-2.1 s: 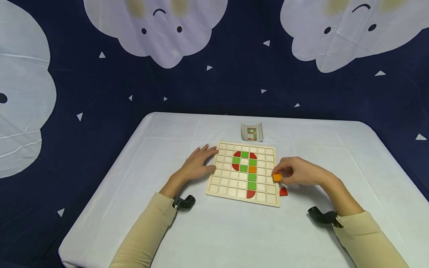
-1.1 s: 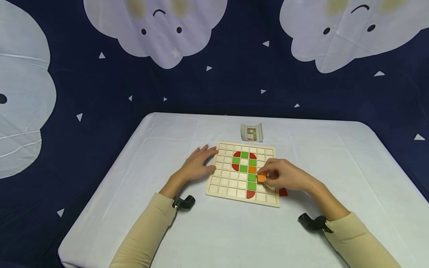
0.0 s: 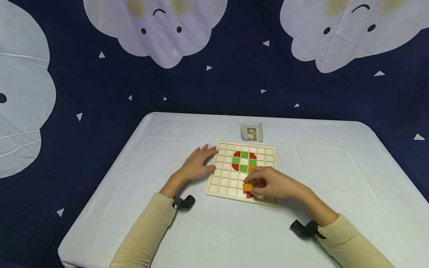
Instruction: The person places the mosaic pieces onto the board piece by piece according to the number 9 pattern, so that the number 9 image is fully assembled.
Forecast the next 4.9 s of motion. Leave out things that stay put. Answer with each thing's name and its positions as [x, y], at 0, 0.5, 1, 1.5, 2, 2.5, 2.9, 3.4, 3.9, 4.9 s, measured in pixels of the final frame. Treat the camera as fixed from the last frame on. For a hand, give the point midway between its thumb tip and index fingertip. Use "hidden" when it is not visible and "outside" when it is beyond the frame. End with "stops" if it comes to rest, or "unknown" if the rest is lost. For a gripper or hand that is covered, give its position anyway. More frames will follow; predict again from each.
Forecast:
red quarter-circle mosaic tile: [283, 192] [283, 192] [283, 192] [283, 192] [283, 192] [283, 192] [283, 192] [282, 192] [282, 188] [282, 182]
right hand: [248, 189] [243, 193] [242, 194] [242, 194] [245, 190] [263, 181] [280, 189] [285, 191] [284, 187] [284, 185]

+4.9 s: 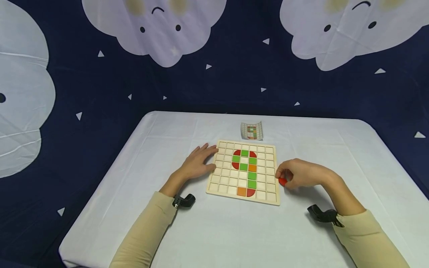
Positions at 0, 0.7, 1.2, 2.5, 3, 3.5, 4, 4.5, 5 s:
red quarter-circle mosaic tile: [282, 181] [273, 176] [265, 175] [252, 181] [245, 182] [237, 183] [235, 186] stops
right hand: [284, 183] [273, 178] [265, 177] [249, 183] [243, 185] [236, 185] [233, 188] [232, 190] [231, 191]

